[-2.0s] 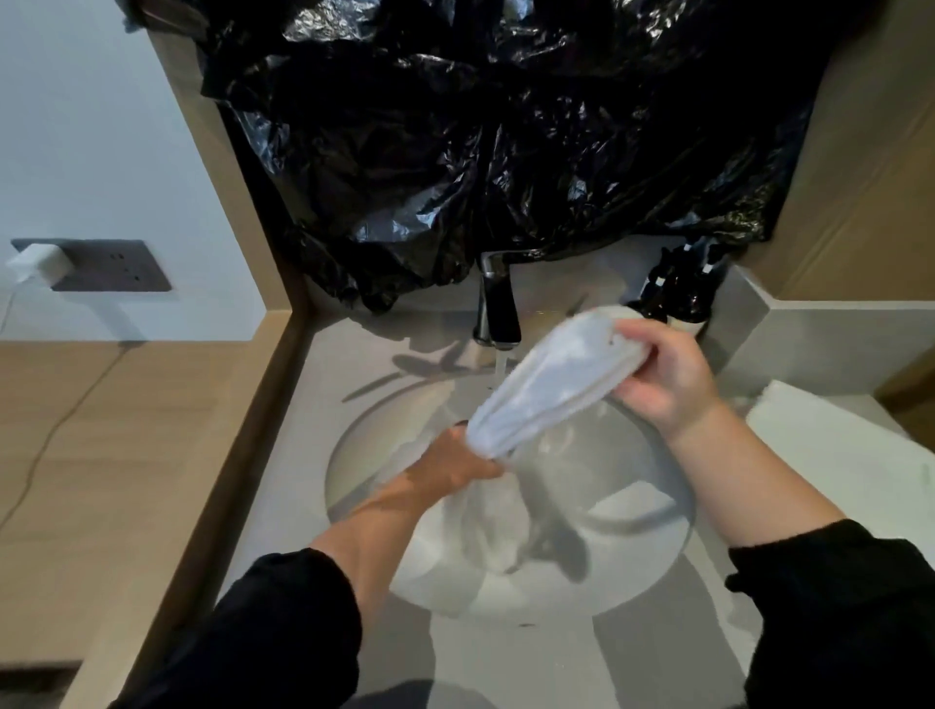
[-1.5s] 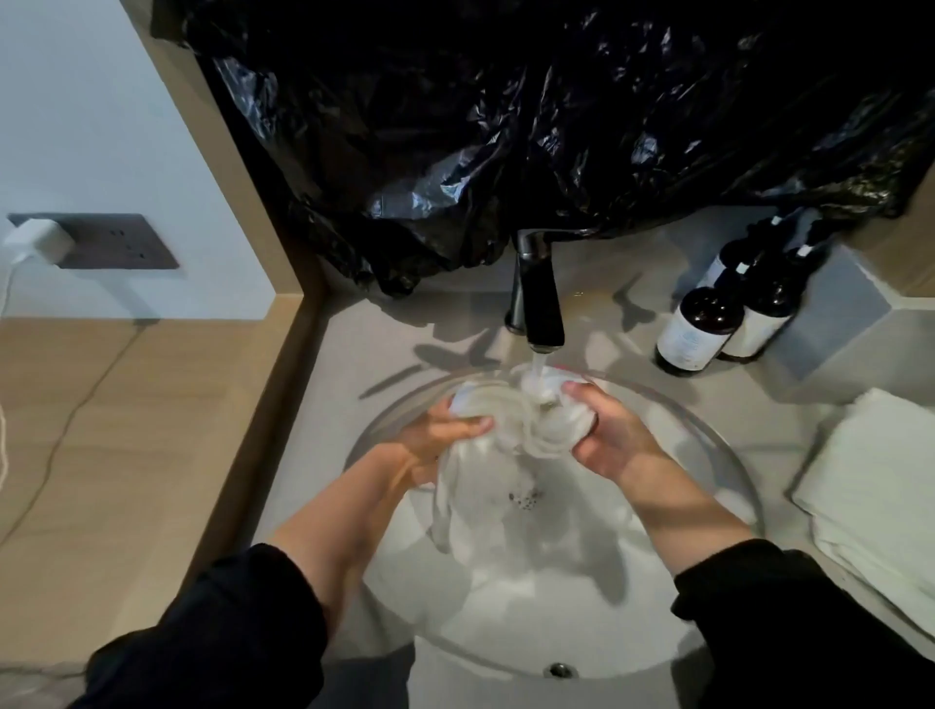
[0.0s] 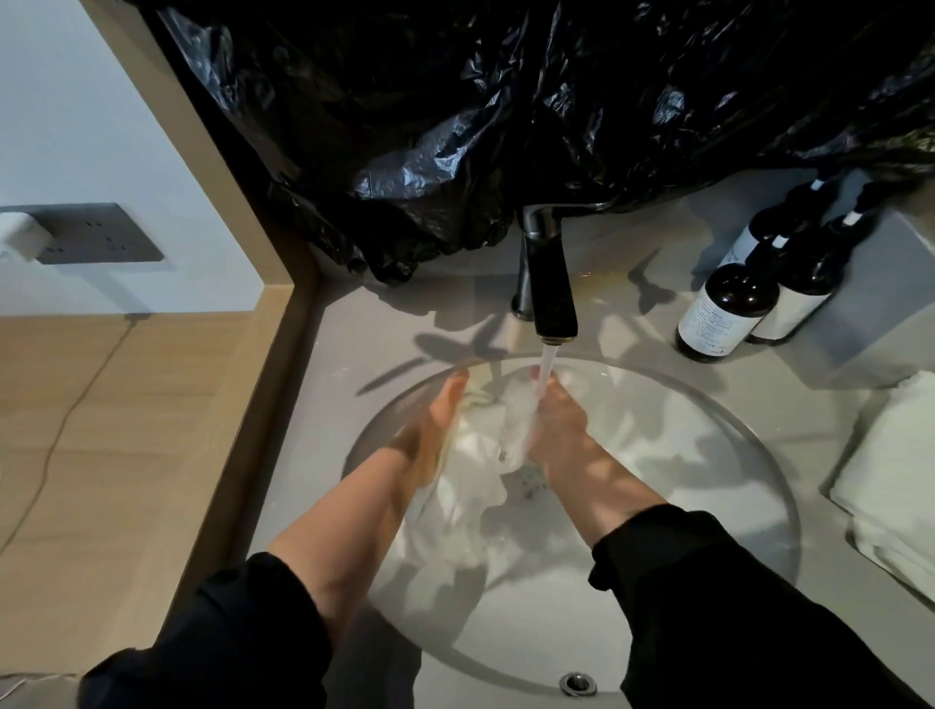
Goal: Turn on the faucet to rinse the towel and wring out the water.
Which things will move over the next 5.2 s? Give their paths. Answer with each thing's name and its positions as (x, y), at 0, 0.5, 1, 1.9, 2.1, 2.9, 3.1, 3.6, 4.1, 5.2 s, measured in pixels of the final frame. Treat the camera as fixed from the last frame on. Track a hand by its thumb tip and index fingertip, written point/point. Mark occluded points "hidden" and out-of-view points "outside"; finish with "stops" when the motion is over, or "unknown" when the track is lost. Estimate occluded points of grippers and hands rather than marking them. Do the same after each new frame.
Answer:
white wet towel: (476, 453) (525, 450) (506, 454) (537, 421) (554, 426) (585, 411) (585, 412) (574, 423) (559, 427) (572, 411)
left hand: (475, 365)/(490, 389) (533, 372)/(527, 384) (514, 362)/(526, 397) (527, 365)/(524, 370) (554, 360)/(554, 364) (557, 410)/(552, 361) (551, 411)/(548, 395) (534, 357)/(541, 379) (529, 353)/(530, 370) unknown
right hand: (530, 365)/(515, 374) (561, 349)/(574, 380) (526, 367)/(535, 386) unknown

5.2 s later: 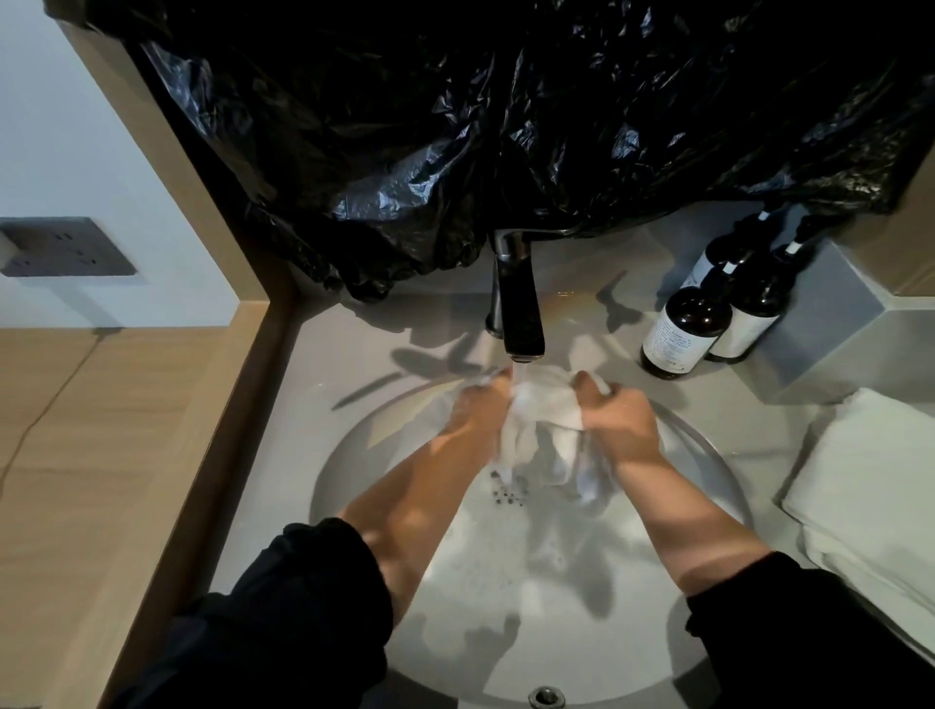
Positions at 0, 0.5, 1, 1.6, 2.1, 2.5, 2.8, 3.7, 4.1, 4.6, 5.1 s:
white wet towel: (544, 427) (537, 437) (515, 435) (523, 435) (533, 435) (552, 451) (525, 441) (495, 432) (505, 444) (519, 460) (507, 445)
right hand: (578, 371)/(578, 404) (565, 369)/(560, 410) (524, 362)/(534, 391) (535, 420)/(554, 383) (553, 410)/(553, 377) (550, 406)/(546, 390) (541, 386)/(546, 395) (553, 396)/(524, 411) unknown

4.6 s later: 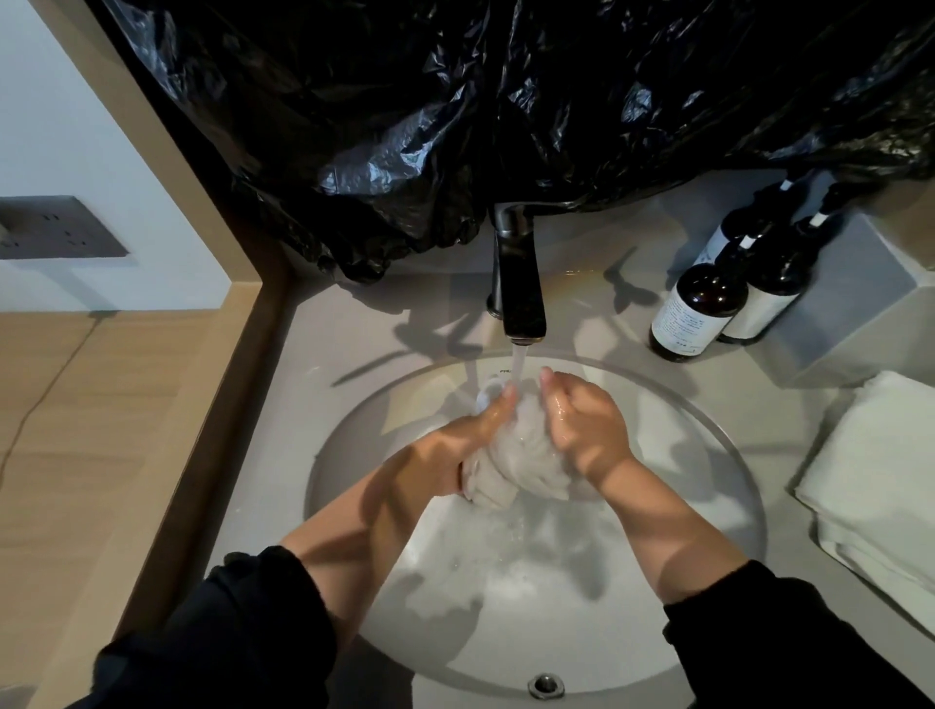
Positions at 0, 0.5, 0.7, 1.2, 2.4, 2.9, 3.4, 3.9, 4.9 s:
white wet towel: (520, 446) (507, 430) (490, 417) (493, 448) (525, 445) (519, 455) (501, 450) (508, 427) (482, 425)
left hand: (513, 391)/(535, 428) (469, 390)/(500, 412) (455, 387)/(478, 409) (490, 393)/(503, 429) (520, 397)/(539, 418) (512, 398)/(527, 424) (480, 393)/(492, 416) (503, 374)/(507, 401) (458, 392)/(465, 403)
right hand: (546, 368)/(548, 414) (551, 349)/(515, 384) (562, 365)/(527, 377) (525, 360)/(521, 380) (535, 347)/(509, 374) (532, 360)/(515, 366) (503, 363)/(491, 401) (537, 352)/(531, 382) (512, 336)/(500, 376)

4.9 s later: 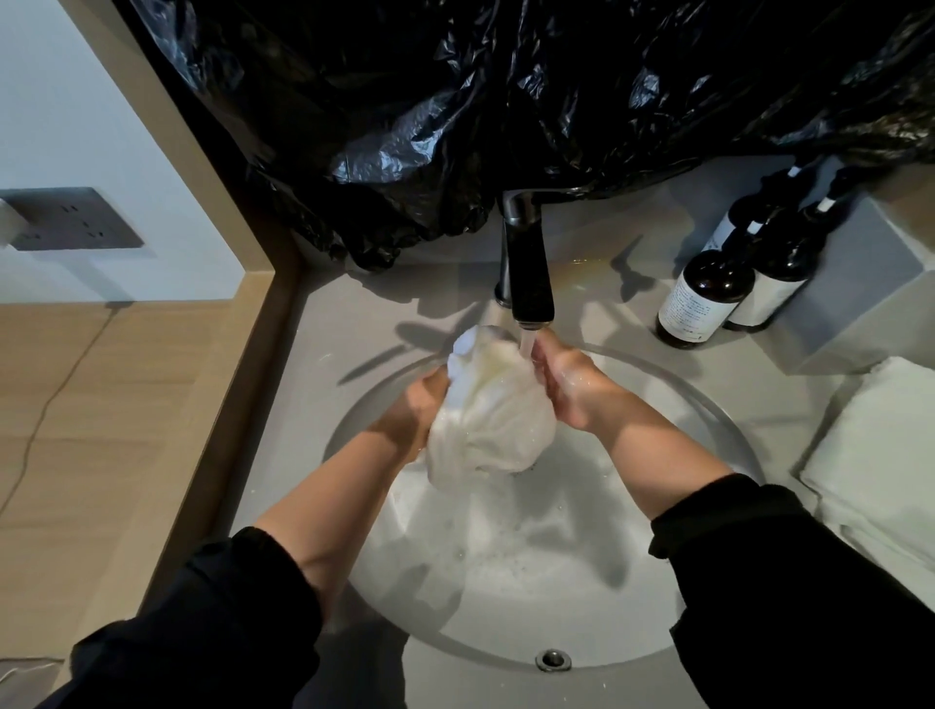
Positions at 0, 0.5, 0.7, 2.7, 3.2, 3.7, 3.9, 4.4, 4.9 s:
white wet towel: (491, 409) (533, 411) (536, 407) (519, 403) (522, 403) (555, 416) (569, 423) (590, 420) (602, 342)
left hand: (467, 378)/(474, 388) (515, 343)/(525, 370) (508, 359)/(517, 386) unknown
right hand: (520, 323)/(508, 362) (537, 331)/(546, 352) (552, 329)/(542, 353) (567, 336)/(535, 362) (552, 357)/(550, 365) (562, 367)/(559, 358) (587, 384)/(571, 359) (624, 436)/(619, 353) (743, 270)/(717, 104)

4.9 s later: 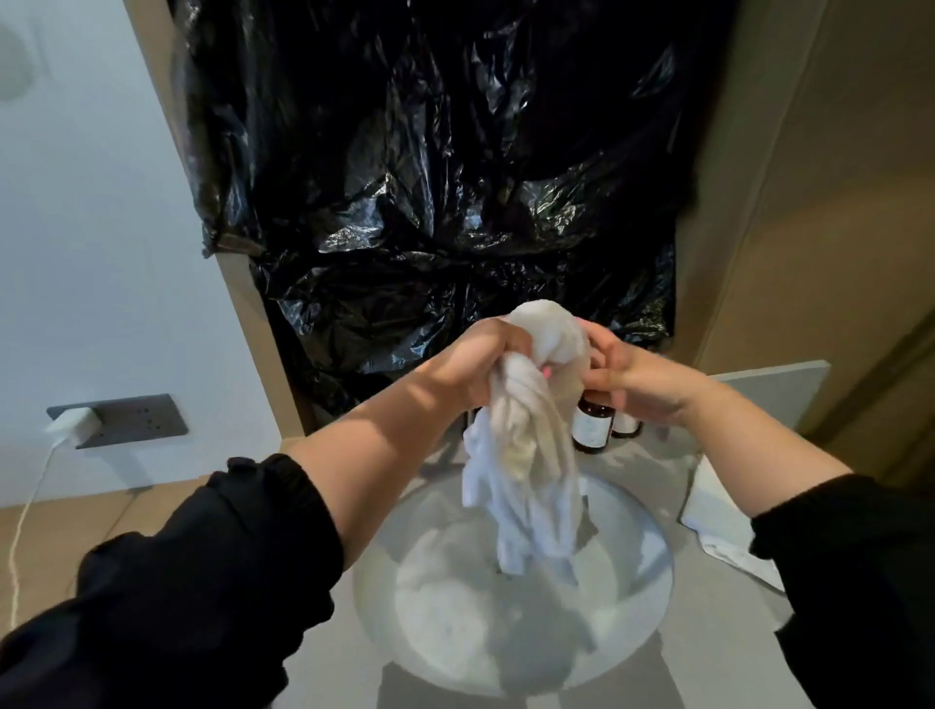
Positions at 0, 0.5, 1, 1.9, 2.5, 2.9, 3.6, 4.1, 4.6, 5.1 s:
white wet towel: (529, 424) (515, 440) (522, 418) (555, 477) (485, 502) (452, 507) (451, 499) (487, 487) (435, 522) (449, 512)
left hand: (532, 359)/(554, 363) (520, 367)/(552, 345) (494, 419)/(520, 378) (615, 521)/(550, 442) (490, 517)/(501, 526) (458, 509)/(468, 500) (448, 503)/(447, 503) (491, 490)/(493, 499) (441, 512)/(447, 523) (480, 492)/(477, 519)
right hand: (565, 385)/(552, 330) (568, 405)/(544, 385) (551, 380)/(540, 354) (480, 340)/(518, 325) (568, 435)/(552, 443) (550, 502)/(513, 510) (513, 467)/(502, 467) (578, 463)/(551, 463) (516, 478)/(464, 489) (517, 480)/(474, 482)

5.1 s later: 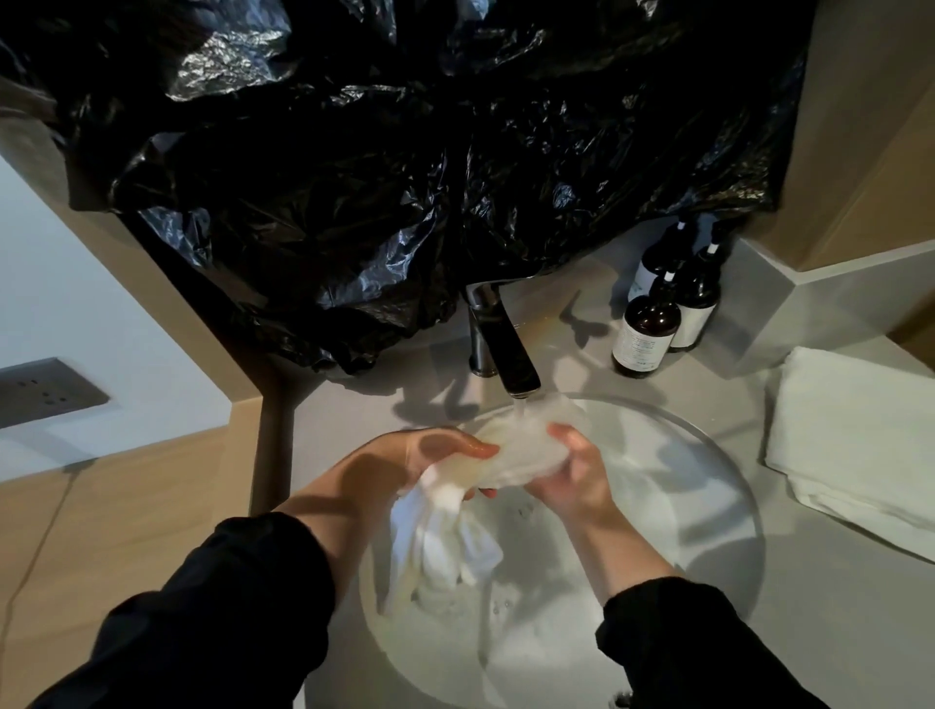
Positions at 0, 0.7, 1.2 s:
white wet towel: (467, 479) (455, 483) (449, 484)
left hand: (509, 462)/(504, 485) (479, 467)/(481, 486) (461, 464)/(467, 505)
right hand: (549, 426)/(494, 434) (547, 400)/(495, 415) (537, 402)/(489, 416)

